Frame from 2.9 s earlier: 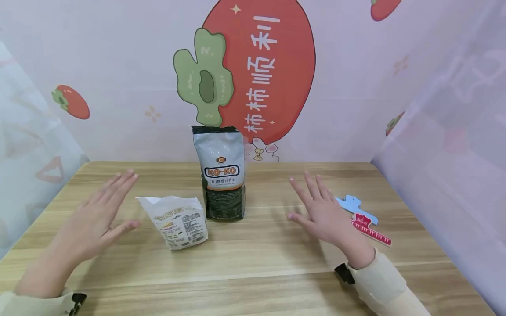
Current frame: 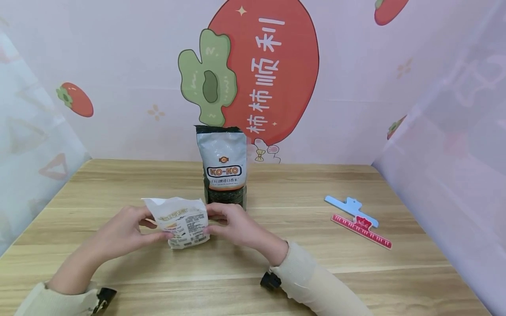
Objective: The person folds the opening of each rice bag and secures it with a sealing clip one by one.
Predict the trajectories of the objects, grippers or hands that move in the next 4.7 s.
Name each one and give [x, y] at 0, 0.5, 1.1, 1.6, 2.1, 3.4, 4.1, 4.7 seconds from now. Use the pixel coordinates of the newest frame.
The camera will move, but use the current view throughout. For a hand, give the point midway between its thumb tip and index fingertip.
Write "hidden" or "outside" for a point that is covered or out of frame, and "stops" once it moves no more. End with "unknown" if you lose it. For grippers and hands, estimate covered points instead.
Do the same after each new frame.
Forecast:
small white rice bag: [182, 223] [192, 223] [204, 225] [219, 227] [232, 231] [254, 234] stops
left hand: [170, 230] [180, 231] [195, 230] [211, 231] [221, 235] [249, 217] [250, 212] [252, 211]
right hand: [199, 224] [208, 225] [220, 226] [233, 229] [246, 233] [265, 213] [262, 214] [260, 215]

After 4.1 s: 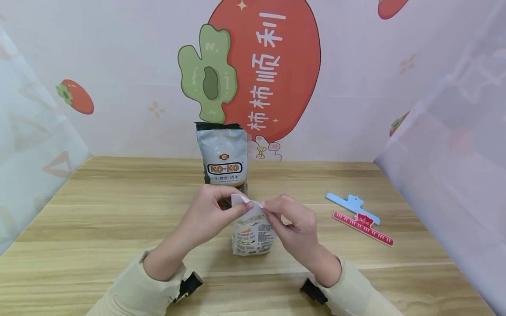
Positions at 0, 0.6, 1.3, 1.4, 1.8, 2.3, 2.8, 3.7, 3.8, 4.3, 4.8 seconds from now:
left hand: [251, 209] [253, 209] [250, 209] [249, 209] [248, 206] [255, 209] [253, 208] [252, 207] [252, 207] [253, 208] [268, 212]

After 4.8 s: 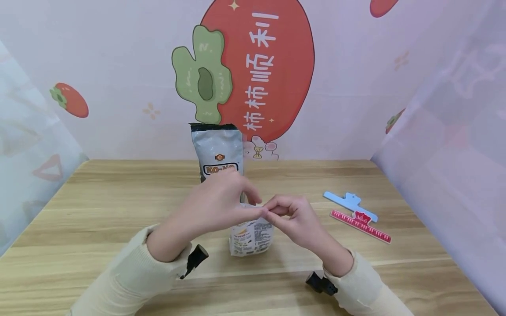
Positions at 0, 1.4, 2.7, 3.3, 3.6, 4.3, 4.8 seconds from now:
left hand: [263, 211] [243, 214] [238, 207] stops
right hand: [260, 216] [258, 225] [262, 219] [260, 216] [264, 209] [311, 196] [334, 193]

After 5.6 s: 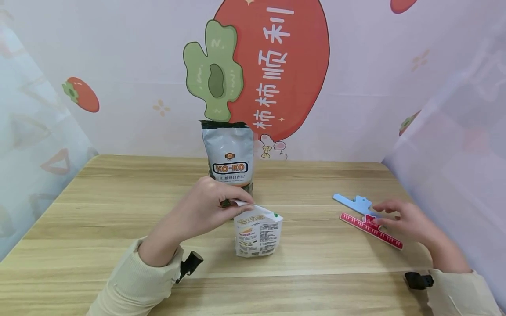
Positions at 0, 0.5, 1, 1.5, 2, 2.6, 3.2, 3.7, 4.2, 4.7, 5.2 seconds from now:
red and white sealing clip: [372, 228] [372, 228] [370, 227] [366, 225] [358, 219] [335, 219] [318, 216] [311, 219] [306, 222] [303, 223] [300, 222]
right hand: [376, 218] [376, 224] [376, 223] [372, 219] [361, 220] [343, 223] [332, 219] [326, 223] [320, 223] [317, 223] [310, 221]

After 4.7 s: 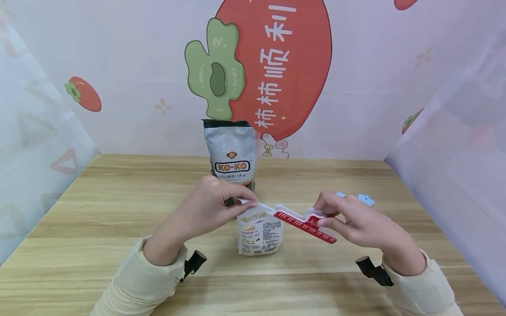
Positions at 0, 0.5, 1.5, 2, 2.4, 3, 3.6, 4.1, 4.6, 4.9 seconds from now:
red and white sealing clip: [307, 222] [303, 221] [296, 218] [291, 216] [287, 214] [287, 214] [284, 214] [280, 212] [275, 212] [275, 211]
left hand: [254, 208] [254, 209] [254, 208] [255, 209] [256, 208] [246, 213] stops
right hand: [319, 222] [313, 220] [300, 221] [295, 219] [290, 219] [290, 217] [286, 217] [283, 217] stops

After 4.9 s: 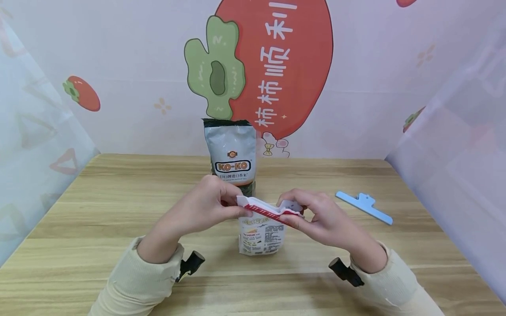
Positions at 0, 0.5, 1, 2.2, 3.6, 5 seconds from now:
small white rice bag: [261, 230] [262, 232] [263, 232] [266, 234] [266, 236] [287, 217]
red and white sealing clip: [276, 212] [269, 211] [266, 210] [266, 213] [269, 215] [293, 194]
left hand: [249, 216] [250, 220] [253, 219] [256, 226] [255, 242] [275, 224]
right hand: [281, 216] [275, 216] [272, 213] [284, 217] [279, 245] [299, 225]

